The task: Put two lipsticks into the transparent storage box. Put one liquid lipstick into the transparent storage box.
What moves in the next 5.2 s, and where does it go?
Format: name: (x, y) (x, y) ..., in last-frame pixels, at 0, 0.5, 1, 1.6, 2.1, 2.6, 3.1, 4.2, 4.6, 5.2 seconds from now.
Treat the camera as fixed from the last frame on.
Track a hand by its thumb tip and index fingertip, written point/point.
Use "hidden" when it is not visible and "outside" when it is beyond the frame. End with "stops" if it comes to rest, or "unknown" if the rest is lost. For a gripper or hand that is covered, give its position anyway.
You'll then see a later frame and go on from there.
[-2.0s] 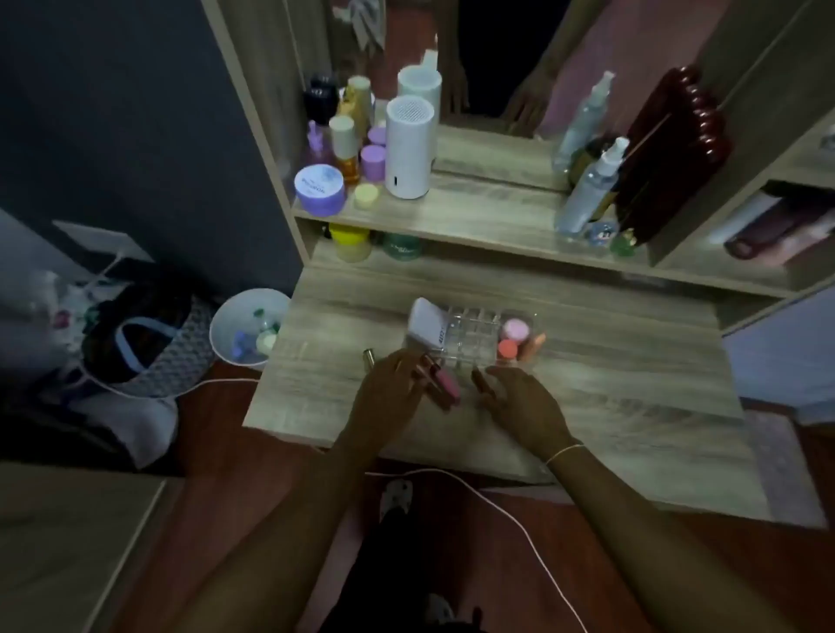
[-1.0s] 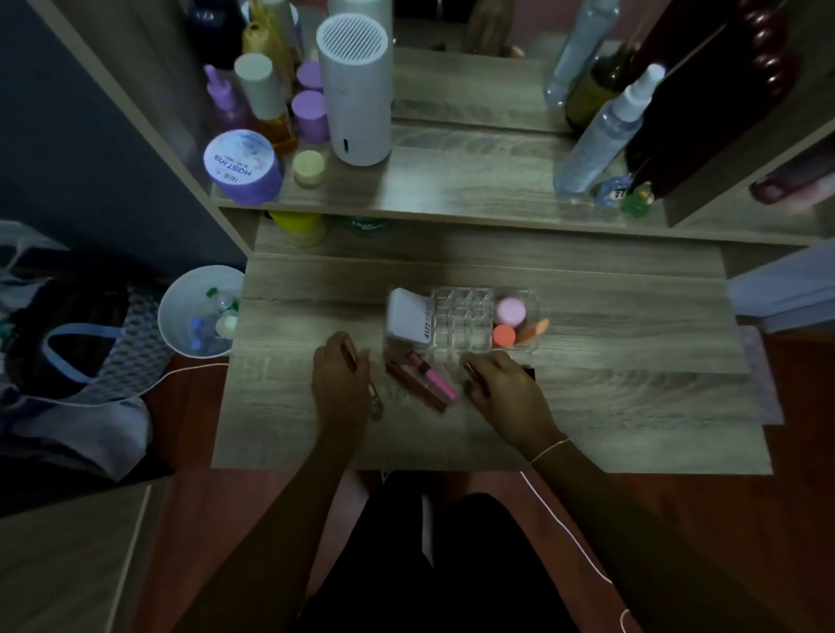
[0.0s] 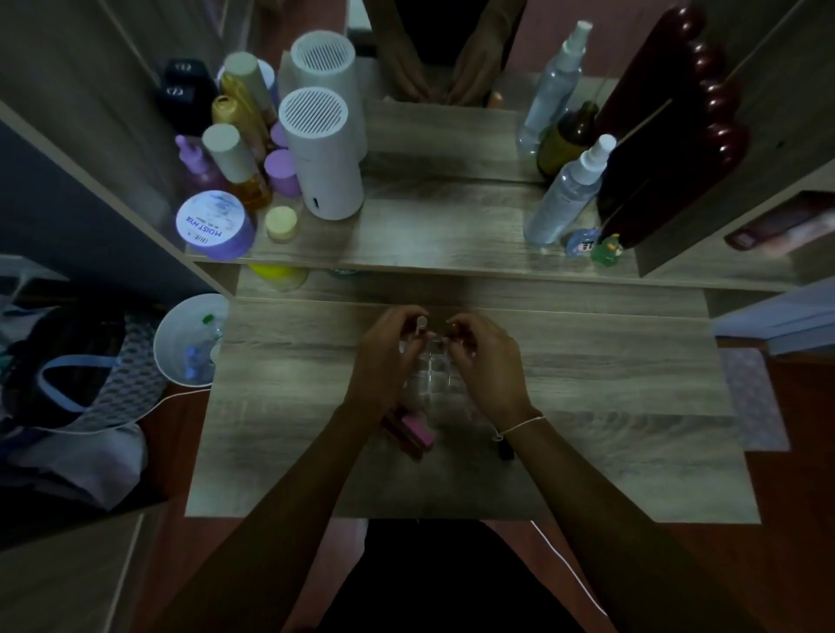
pink liquid lipstick: (415, 428) (415, 428) (415, 428) (415, 428) (415, 428) (410, 422) (401, 410) (348, 436) (356, 426) (384, 368)
black square lipstick: (505, 448) (505, 448) (505, 448) (505, 448) (505, 448) (518, 439) (493, 444) (456, 405) (460, 396) (471, 369)
left hand: (425, 338)/(423, 316) (423, 345)/(426, 323) (422, 342)/(423, 316) (411, 364)/(399, 336) (403, 421)/(403, 407) (420, 413)/(385, 397) (416, 412)/(377, 398) (337, 431)/(335, 433) (344, 413)/(343, 412) (394, 370)/(387, 364)
right hand: (449, 343)/(447, 323) (444, 346)/(441, 327) (443, 348)/(440, 326) (446, 362)/(451, 329) (485, 421)/(488, 406) (493, 441)/(515, 404) (477, 448)/(479, 420) (447, 413)/(443, 385) (452, 404)/(451, 382) (458, 374)/(466, 352)

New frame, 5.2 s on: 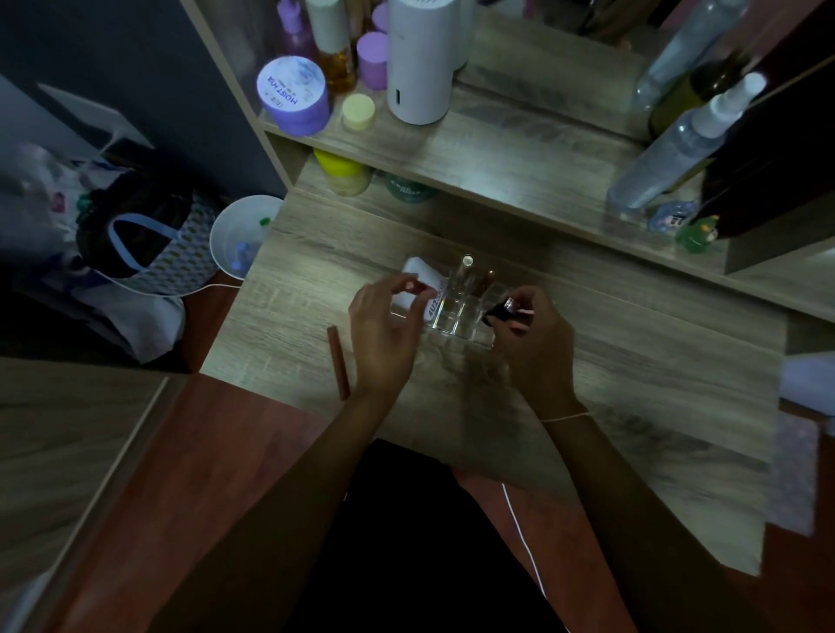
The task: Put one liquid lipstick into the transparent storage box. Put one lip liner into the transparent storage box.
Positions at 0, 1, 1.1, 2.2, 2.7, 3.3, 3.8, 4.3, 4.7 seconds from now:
pink liquid lipstick: (417, 288) (461, 304) (461, 304) (455, 294) stops
black square lipstick: (505, 313) (507, 291) (505, 291) stops
long reddish-brown lip liner: (338, 363) (338, 363) (338, 363) (338, 363) (338, 363) (340, 338) (356, 348) (485, 322) (485, 311)
left hand: (427, 290)/(422, 284) (459, 306)/(460, 293) (461, 305)/(460, 294) (459, 303)/(454, 287) (304, 320)/(308, 297) (288, 342)/(277, 304) (290, 340)/(277, 302) (398, 342)/(397, 294) (405, 368)/(412, 326)
right hand: (489, 319)/(505, 299) (501, 304)/(507, 289) (502, 304)/(506, 288) (505, 305)/(511, 286) (393, 333)/(391, 325) (331, 341)/(339, 330) (355, 328)/(353, 302) (480, 324)/(497, 316) (470, 310)/(476, 298)

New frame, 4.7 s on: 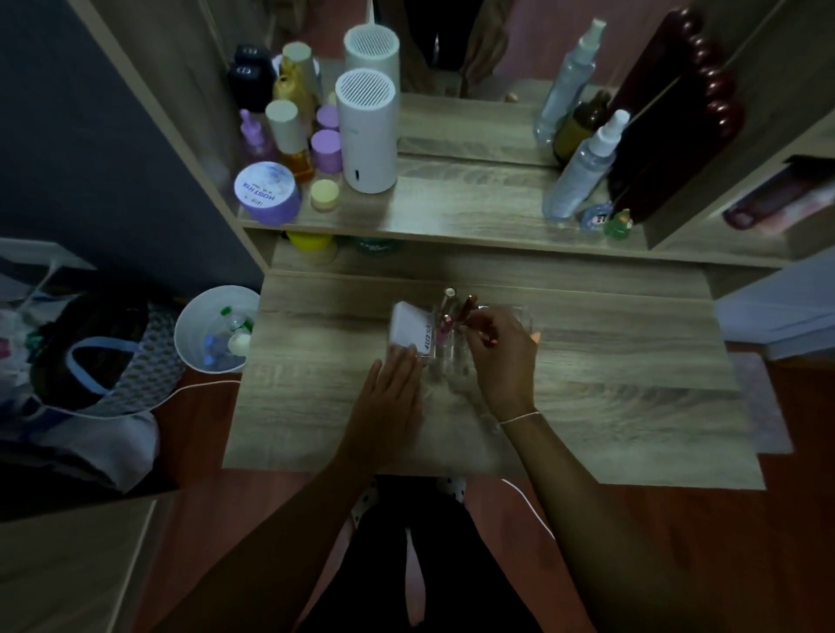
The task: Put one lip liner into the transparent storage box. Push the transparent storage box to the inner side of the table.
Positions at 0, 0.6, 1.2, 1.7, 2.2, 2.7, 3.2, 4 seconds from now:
slim copper-brown lipstick: (468, 305) (468, 305) (468, 305) (468, 305) (468, 305) (468, 305) (468, 305) (485, 310)
pink liquid lipstick: (445, 325) (445, 325) (445, 325) (445, 325) (445, 325) (445, 325) (445, 325) (461, 328)
black square lipstick: (482, 314) (482, 314) (482, 314) (482, 314) (482, 314) (482, 314) (482, 314) (500, 315)
transparent storage box: (459, 338) (459, 338) (459, 338) (459, 338) (459, 338) (459, 338) (459, 338) (478, 338)
left hand: (420, 401)/(415, 363) (420, 406)/(411, 365) (422, 390)/(421, 344) (422, 346)/(406, 307) (408, 349)/(380, 307) (400, 357)/(374, 315) (400, 371)/(384, 331) (416, 359)/(405, 324)
right hand: (465, 332)/(467, 320) (464, 333)/(468, 319) (505, 326)/(497, 311) (510, 333)/(509, 306) (487, 321)/(482, 299) (551, 309)/(546, 288) (506, 374)/(523, 338) (533, 369)/(549, 347)

